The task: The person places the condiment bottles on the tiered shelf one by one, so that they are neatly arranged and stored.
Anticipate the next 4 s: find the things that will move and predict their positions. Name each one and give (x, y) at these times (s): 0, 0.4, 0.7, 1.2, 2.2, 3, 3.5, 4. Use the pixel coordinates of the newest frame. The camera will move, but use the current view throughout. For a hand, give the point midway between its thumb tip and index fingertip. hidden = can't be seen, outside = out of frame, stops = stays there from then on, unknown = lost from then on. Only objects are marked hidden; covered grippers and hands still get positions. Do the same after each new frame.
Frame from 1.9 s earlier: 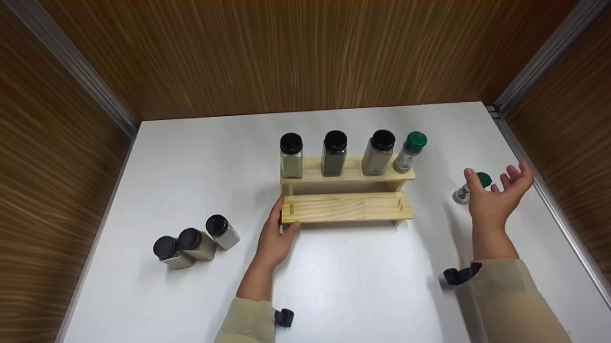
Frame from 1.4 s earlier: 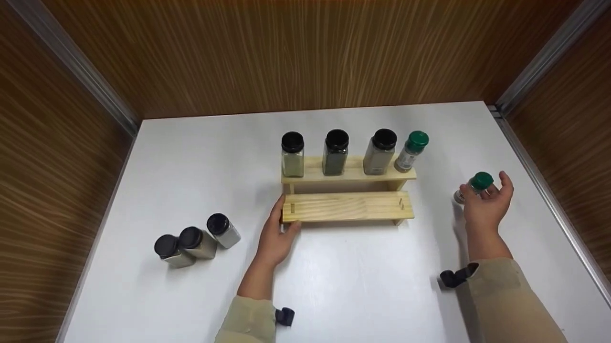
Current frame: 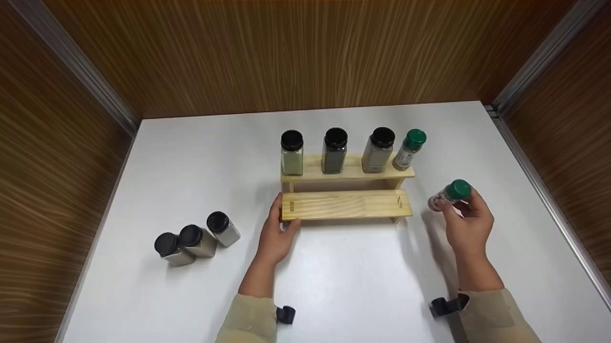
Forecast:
small green-capped spice bottle: (449, 195) (424, 197) (389, 191) (328, 186) (292, 196) stops
right hand: (453, 189) (427, 191) (392, 186) (332, 184) (297, 192) (329, 201) (410, 182) (411, 191)

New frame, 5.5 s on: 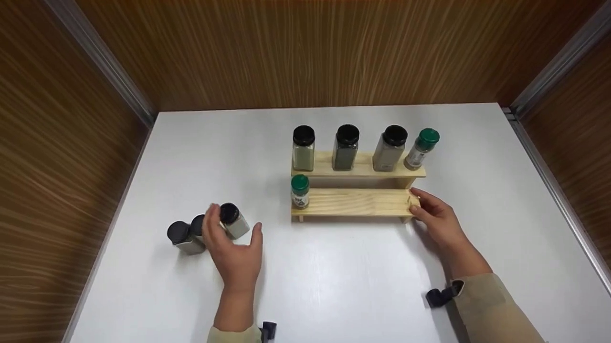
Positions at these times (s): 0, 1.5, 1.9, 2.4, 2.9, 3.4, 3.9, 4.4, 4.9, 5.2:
black-capped jar of white powder: (234, 220) (243, 216) (251, 218) (279, 223) (316, 209) (339, 198) (340, 192) stops
left hand: (245, 212) (251, 206) (261, 210) (288, 214) (327, 202) (351, 190) (352, 183) stops

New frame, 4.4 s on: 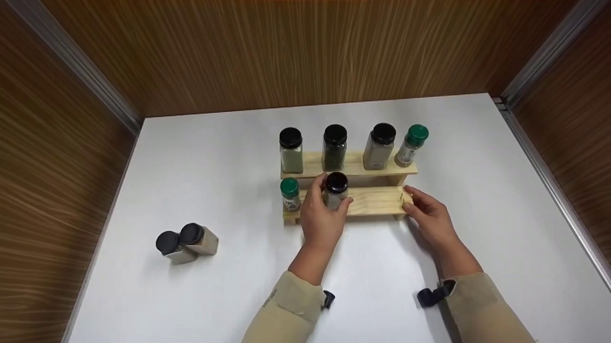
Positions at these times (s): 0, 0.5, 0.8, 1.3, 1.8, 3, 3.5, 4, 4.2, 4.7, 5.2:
black-capped jar of tan powder: (199, 239) (199, 239) (199, 239) (199, 239) hidden (230, 229) (231, 229) (237, 228) (237, 229) (254, 235) (286, 227)
left hand: (344, 183) (344, 185) (345, 187) (316, 193) (224, 198) (238, 215) (235, 216) (243, 220) (242, 222) (261, 229) (295, 220)

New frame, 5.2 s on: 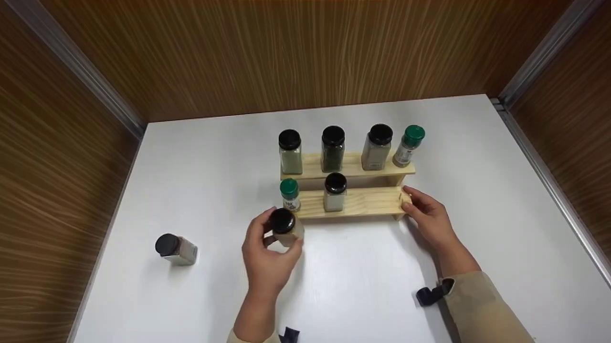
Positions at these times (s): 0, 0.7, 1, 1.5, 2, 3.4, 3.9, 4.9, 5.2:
black-capped jar of tan powder: (286, 228) (371, 209) (380, 206) (383, 196) (379, 189) stops
black-capped jar of grey-brown spice: (177, 250) (177, 250) (177, 250) (177, 250) (177, 250) (177, 250) (177, 250) (206, 242) (228, 241)
left hand: (295, 220) (381, 202) (390, 198) (389, 189) (386, 183) (205, 205) (178, 228) (211, 232) (230, 233)

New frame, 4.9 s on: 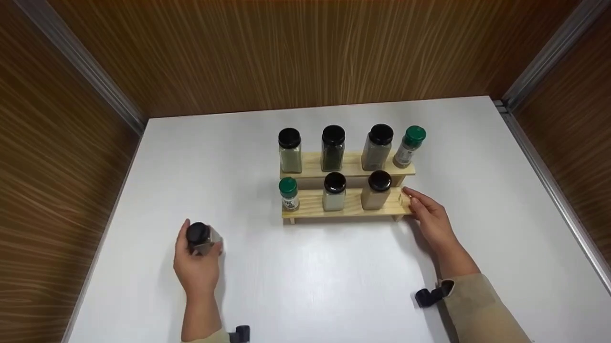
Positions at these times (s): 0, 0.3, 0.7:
black-capped jar of grey-brown spice: (203, 239) (226, 238) (246, 226)
left hand: (210, 229) (228, 230) (252, 221)

